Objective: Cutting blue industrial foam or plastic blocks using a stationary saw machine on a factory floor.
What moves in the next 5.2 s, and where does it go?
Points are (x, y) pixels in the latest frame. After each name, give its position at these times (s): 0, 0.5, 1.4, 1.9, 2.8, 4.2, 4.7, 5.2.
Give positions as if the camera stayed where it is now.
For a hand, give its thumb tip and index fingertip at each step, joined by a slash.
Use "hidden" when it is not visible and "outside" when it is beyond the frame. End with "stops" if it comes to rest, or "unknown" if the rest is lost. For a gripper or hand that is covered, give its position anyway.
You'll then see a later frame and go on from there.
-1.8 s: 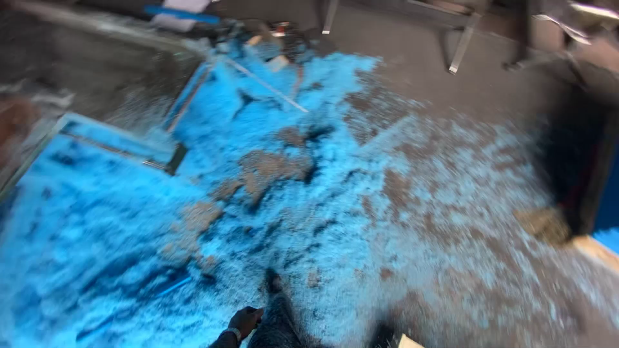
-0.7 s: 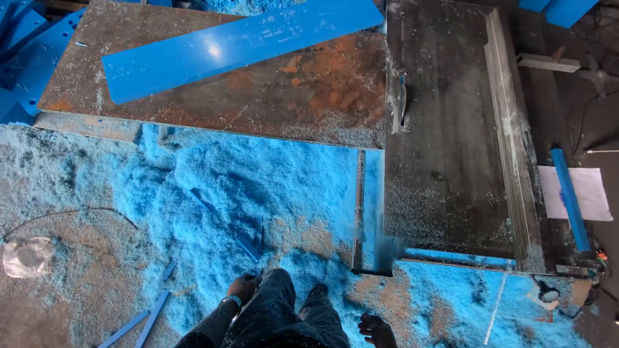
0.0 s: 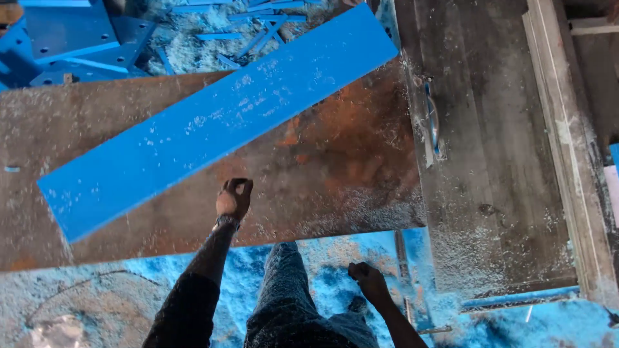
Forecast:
long blue plastic board: (222, 120) (223, 107) (233, 177) (285, 242) (317, 249) (386, 231) (430, 224) (427, 228)
left hand: (251, 187)/(245, 186) (252, 97)/(237, 84) (251, 187)/(242, 163) (315, 238)/(305, 214) (215, 241)/(192, 231) unknown
right hand: (353, 270)/(353, 280) (272, 193)/(274, 199) (227, 229)/(214, 241) (284, 288)/(273, 303) (431, 279)/(429, 286) (489, 258)/(491, 276) (549, 218)/(538, 220) (532, 220)/(532, 217)

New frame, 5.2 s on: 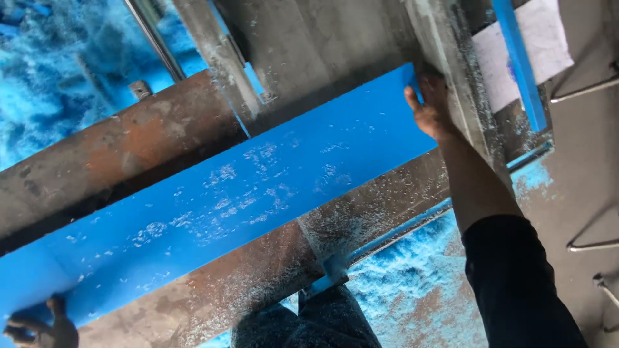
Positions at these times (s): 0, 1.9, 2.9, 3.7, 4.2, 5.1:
long blue plastic board: (198, 215) (189, 206) (202, 184) (200, 182) (197, 178) (190, 174)
left hand: (48, 294)/(1, 317) outside (208, 238)/(164, 205) (204, 235)/(153, 203) (199, 231)/(150, 200) (195, 227)/(144, 194)
right hand: (407, 91)/(414, 81) (393, 120)/(405, 132) (370, 146)/(362, 100) (355, 145)/(356, 100) (353, 141)/(353, 96) (353, 136)/(352, 90)

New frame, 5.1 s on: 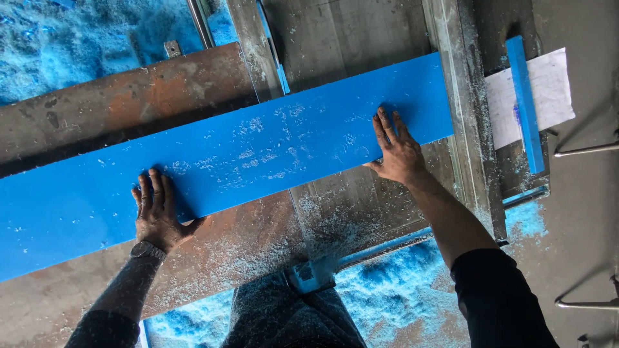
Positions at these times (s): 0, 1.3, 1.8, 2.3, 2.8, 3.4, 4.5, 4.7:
long blue plastic board: (213, 164) (203, 154) (206, 146) (216, 139) (216, 130) (200, 124) (191, 98) (127, 115)
left hand: (203, 217)/(166, 174) (199, 208)/(159, 163) (198, 205)/(156, 159) (193, 198)/(150, 154) (192, 192)/(146, 149) (190, 184)/(146, 138) (182, 164)/(135, 115) (179, 155)/(132, 108)
right hand: (367, 161)/(374, 118) (366, 147)/(372, 103) (366, 142)/(370, 97) (356, 137)/(369, 92) (357, 133)/(369, 85) (357, 122)/(364, 73) (347, 98)/(351, 44) (344, 92)/(347, 36)

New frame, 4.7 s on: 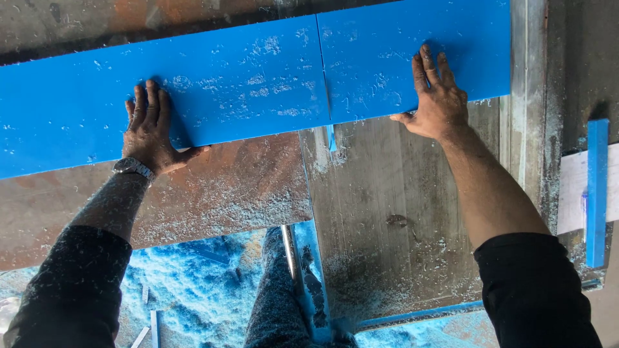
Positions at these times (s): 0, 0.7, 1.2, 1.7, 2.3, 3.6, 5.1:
long blue plastic board: (160, 97) (132, 139) (126, 206) (158, 260) (316, 234) (331, 238) (338, 232)
blue plastic block: (416, 60) (66, 305) stops
left hand: (206, 148)/(166, 89) (176, 188)/(142, 140) (189, 244)/(160, 203) (226, 289)/(200, 256) (375, 291)/(361, 252) (208, 282)/(174, 280) (260, 284)/(244, 248)
right hand: (395, 115)/(415, 56) (448, 63)/(455, 33) (360, 255)/(371, 237) (316, 296)/(340, 274) (454, 266)/(493, 265) (465, 255)/(508, 257) (419, 263)/(444, 232)

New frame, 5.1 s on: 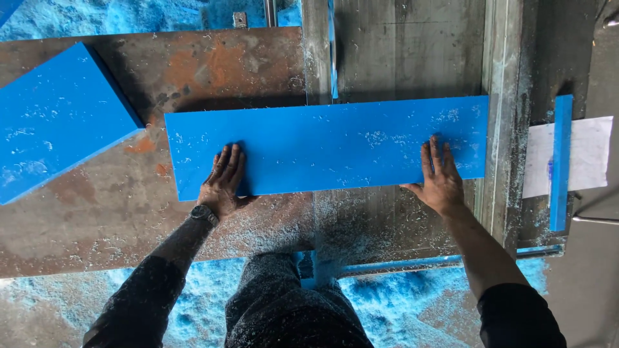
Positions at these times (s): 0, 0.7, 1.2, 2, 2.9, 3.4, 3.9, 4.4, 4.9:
long blue plastic board: (329, 146) (323, 146) (326, 139) (329, 129) (321, 117) (320, 109) (319, 101) (325, 88) (242, 83)
left hand: (257, 195)/(244, 153) (254, 194)/(242, 153) (255, 189)/(241, 148) (252, 181)/(238, 139) (247, 171)/(235, 126) (251, 162)/(236, 116) (248, 157)/(234, 111) (249, 145)/(235, 97) (246, 134)/(230, 84)
right hand: (402, 182)/(423, 146) (408, 179)/(426, 140) (406, 177)/(427, 138) (404, 167)/(426, 129) (405, 157)/(430, 115) (407, 148)/(431, 105) (406, 140)/(430, 94) (405, 130)/(429, 84) (401, 116)/(426, 70)

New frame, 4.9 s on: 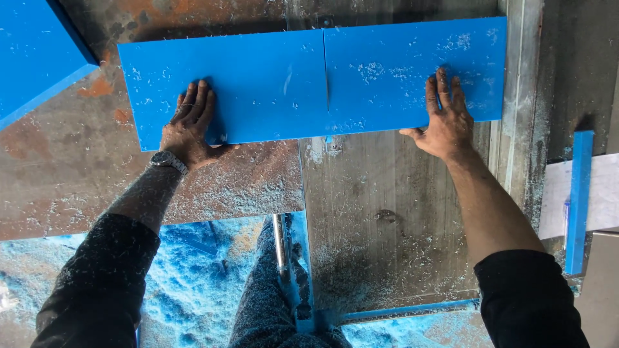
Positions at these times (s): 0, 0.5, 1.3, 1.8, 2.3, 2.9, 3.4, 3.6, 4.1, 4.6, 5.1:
long blue plastic board: (227, 89) (220, 68) (193, 97) (194, 180) (215, 220) (372, 212) (424, 201) (428, 200) (428, 189) (428, 186) (413, 181)
blue plastic block: (416, 75) (410, 51) (134, 115) stops
left hand: (232, 144)/(213, 90) (229, 128)/(205, 70) (200, 151)/(180, 103) (204, 226)/(180, 189) (161, 246)/(128, 240) (317, 249)/(283, 223) (371, 254)/(340, 218) (376, 256)/(350, 220) (375, 245)/(353, 213) (378, 249)/(354, 210) (402, 217)/(418, 187)
right hand: (401, 127)/(430, 79) (398, 110)/(425, 60) (437, 86)/(457, 67) (326, 249)/(337, 229) (287, 266)/(314, 241) (433, 243)/(440, 246) (455, 237)/(489, 233) (441, 237)/(480, 231) (429, 238)/(477, 219) (431, 238)/(475, 218) (411, 228)/(430, 184)

